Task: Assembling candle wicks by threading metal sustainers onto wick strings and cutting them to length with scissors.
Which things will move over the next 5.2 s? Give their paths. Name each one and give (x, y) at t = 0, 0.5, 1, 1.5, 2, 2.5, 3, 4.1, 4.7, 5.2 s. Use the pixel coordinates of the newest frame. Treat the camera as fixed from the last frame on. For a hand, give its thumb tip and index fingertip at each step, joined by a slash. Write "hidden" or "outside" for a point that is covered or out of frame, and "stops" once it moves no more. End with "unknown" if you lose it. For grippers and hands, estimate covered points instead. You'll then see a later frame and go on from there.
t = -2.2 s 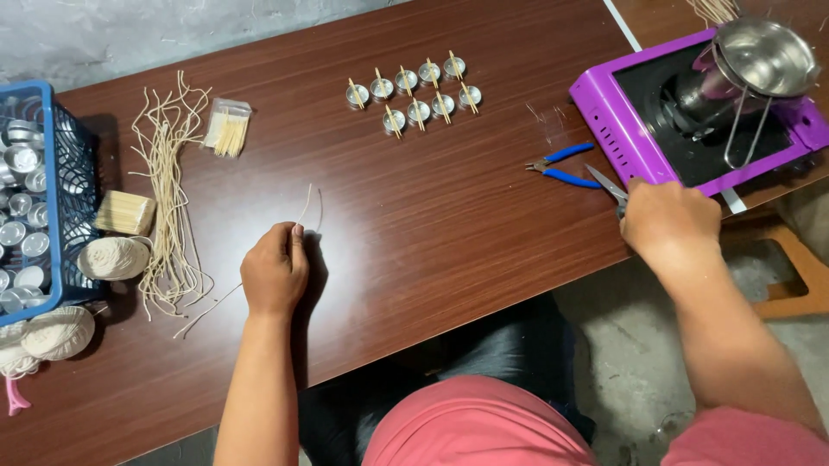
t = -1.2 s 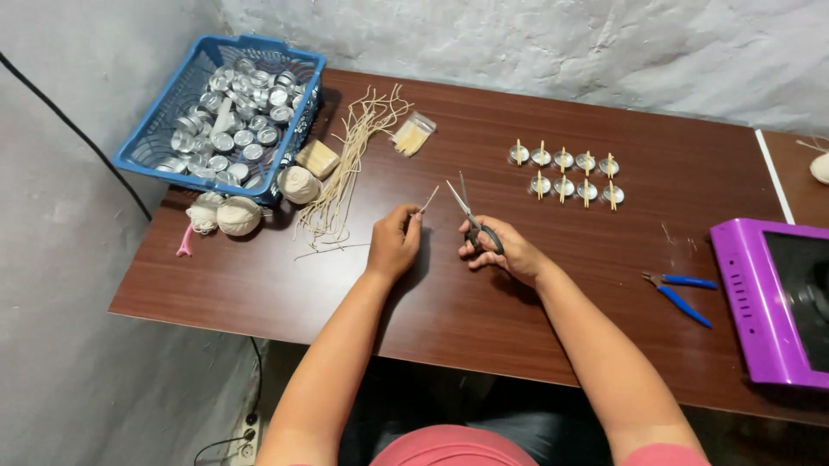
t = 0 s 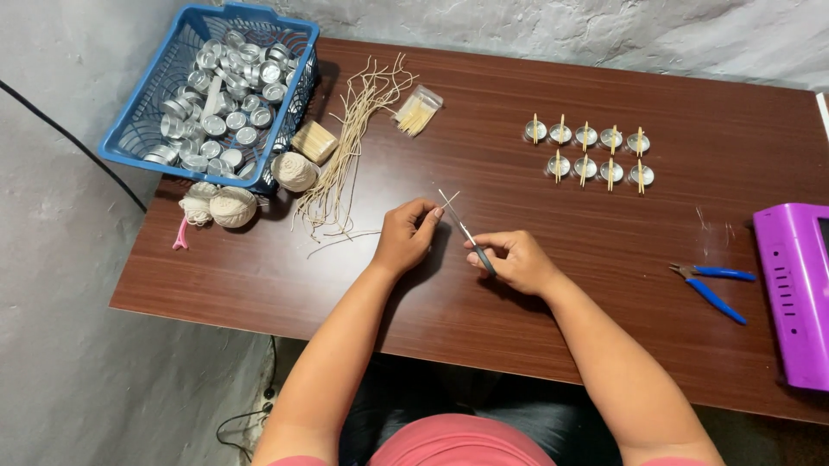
scissors with dark handles: (470, 239) (475, 242) (486, 228) (476, 236) (470, 247) (469, 240) (469, 241) (481, 241) (469, 246) (468, 243)
right hand: (469, 259)/(465, 247) (472, 262)/(466, 253) (496, 228)/(487, 247) (475, 261)/(475, 243) (470, 268)/(469, 259) (469, 265)/(466, 262) (468, 265)/(464, 264) (477, 261)/(474, 251) (468, 269)/(470, 257) (469, 266)/(468, 260)

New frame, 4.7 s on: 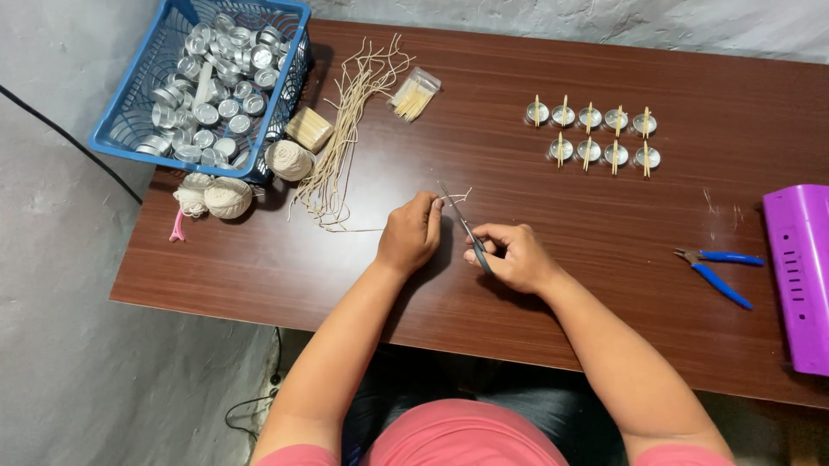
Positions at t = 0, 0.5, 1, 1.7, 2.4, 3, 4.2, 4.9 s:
scissors with dark handles: (469, 233) (468, 230) (468, 230) (495, 218) (490, 221) (513, 201) (531, 189) (474, 235)
single wick string: (385, 229) (386, 232) (386, 231) (383, 235) (385, 233) (382, 235) (451, 205) (437, 206)
left hand: (437, 202)/(438, 205) (443, 205)/(440, 212) (445, 208)/(440, 210) (444, 213)/(440, 199) (451, 208)/(456, 199) (426, 202)/(429, 182) (450, 211)/(452, 209) (439, 206)/(440, 205)
right hand: (468, 257)/(470, 245) (469, 254)/(468, 248) (467, 252)/(463, 247) (512, 211)/(491, 237) (521, 211)/(486, 243) (531, 204)/(495, 216) (500, 210)/(512, 192) (470, 261)/(468, 252)

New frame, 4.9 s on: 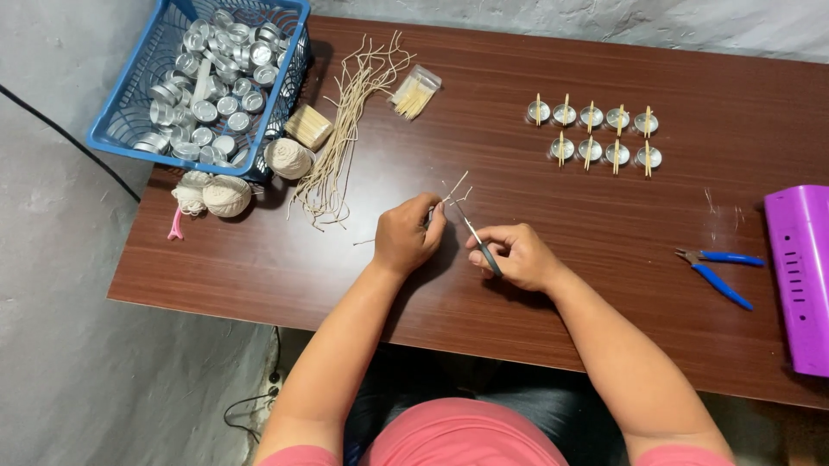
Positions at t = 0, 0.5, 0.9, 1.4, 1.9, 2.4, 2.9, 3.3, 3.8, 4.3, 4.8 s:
scissors with dark handles: (474, 234) (472, 234) (471, 233) (471, 234) (480, 228) (470, 239) (469, 233) (469, 233) (475, 229) (496, 214) (478, 233)
single wick string: (438, 205) (436, 203) (437, 203) (436, 203) (424, 194) (435, 200) (437, 199) (438, 201) (431, 194) stops
left hand: (440, 205)/(440, 204) (438, 203)/(439, 201) (439, 205)/(437, 202) (437, 206)/(436, 206) (419, 199)/(429, 197) (429, 201)/(435, 208) (436, 202)/(439, 207) (435, 206)/(435, 212) (428, 200)/(427, 200) (422, 204)/(432, 190) (432, 200)/(432, 201)
right hand: (470, 260)/(468, 251) (469, 261)/(468, 253) (470, 261)/(466, 253) (469, 259)/(465, 255) (474, 249)/(471, 247) (465, 263)/(465, 259) (467, 259)/(465, 255) (468, 258)/(463, 255) (471, 245)/(470, 254) (501, 217)/(487, 232) (471, 255)/(474, 243)

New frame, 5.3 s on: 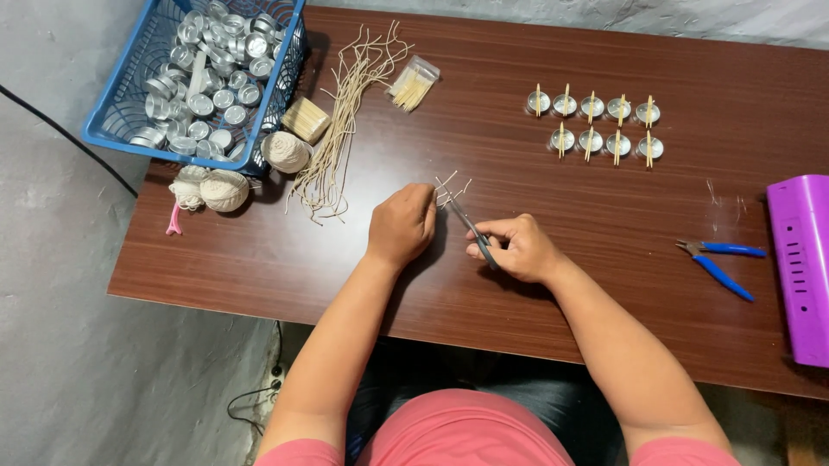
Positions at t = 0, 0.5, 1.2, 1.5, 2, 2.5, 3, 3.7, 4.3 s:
scissors with dark handles: (473, 229) (474, 231) (499, 208) (473, 225) (468, 228) (469, 231) (471, 226) (500, 203) (470, 228)
left hand: (431, 195)/(430, 201) (430, 203)/(428, 204) (419, 197)/(425, 179) (420, 187)/(426, 190) (434, 194)/(433, 200) (436, 195)/(435, 200) (429, 193)/(425, 199) (417, 187)/(425, 184) (440, 196)/(444, 204)
right hand: (470, 250)/(469, 240) (471, 251)/(466, 246) (510, 204)/(493, 229) (468, 250)/(470, 239) (466, 250)/(466, 242) (466, 251)/(465, 243) (466, 247)/(463, 247) (510, 202)/(487, 222) (467, 252)/(468, 244)

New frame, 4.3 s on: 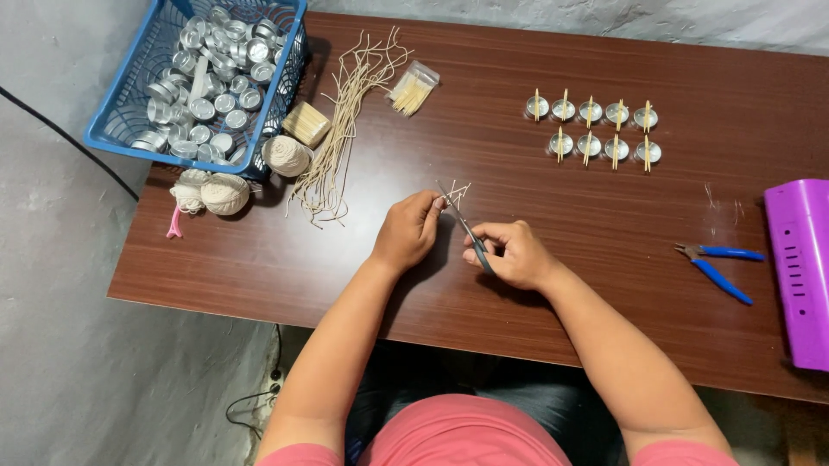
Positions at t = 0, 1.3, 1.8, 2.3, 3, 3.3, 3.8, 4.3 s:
scissors with dark handles: (469, 232) (480, 224) (473, 235) (473, 233) (471, 227) (473, 228) (487, 215) (475, 237)
single wick string: (443, 197) (415, 179) (439, 196) (442, 195) (442, 197) (435, 192) (424, 189) (431, 187)
left hand: (439, 200)/(443, 207) (414, 184)/(417, 183) (434, 200)/(436, 187) (438, 201)/(438, 198) (437, 201)/(439, 199) (430, 198)/(433, 196) (424, 200)/(418, 179) (424, 203)/(421, 186)
right hand: (465, 255)/(467, 247) (476, 242)/(472, 242) (465, 254)/(469, 248) (468, 251)/(468, 246) (470, 250)/(467, 249) (468, 247)/(467, 248) (492, 224)/(481, 239) (471, 254)/(471, 256)

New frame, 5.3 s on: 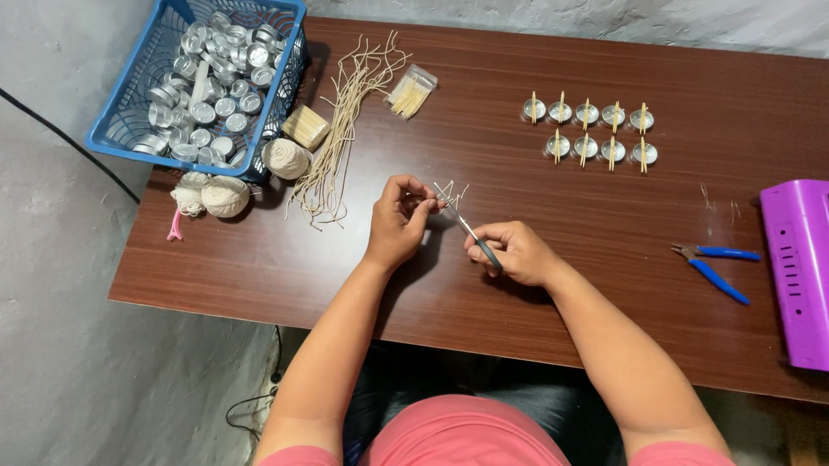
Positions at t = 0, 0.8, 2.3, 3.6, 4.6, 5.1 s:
scissors with dark handles: (473, 234) (471, 233) (475, 225) (500, 197) (633, 286) (713, 284)
left hand: (432, 201)/(421, 190) (434, 197)/(433, 194) (419, 202)/(427, 196) (416, 197)/(407, 173) (482, 227)/(462, 176) (455, 188)/(427, 142)
right hand: (467, 254)/(464, 252) (467, 253)/(465, 251) (475, 237)/(476, 253) (487, 221)/(493, 204) (612, 310)/(632, 295) (691, 308)/(723, 299)

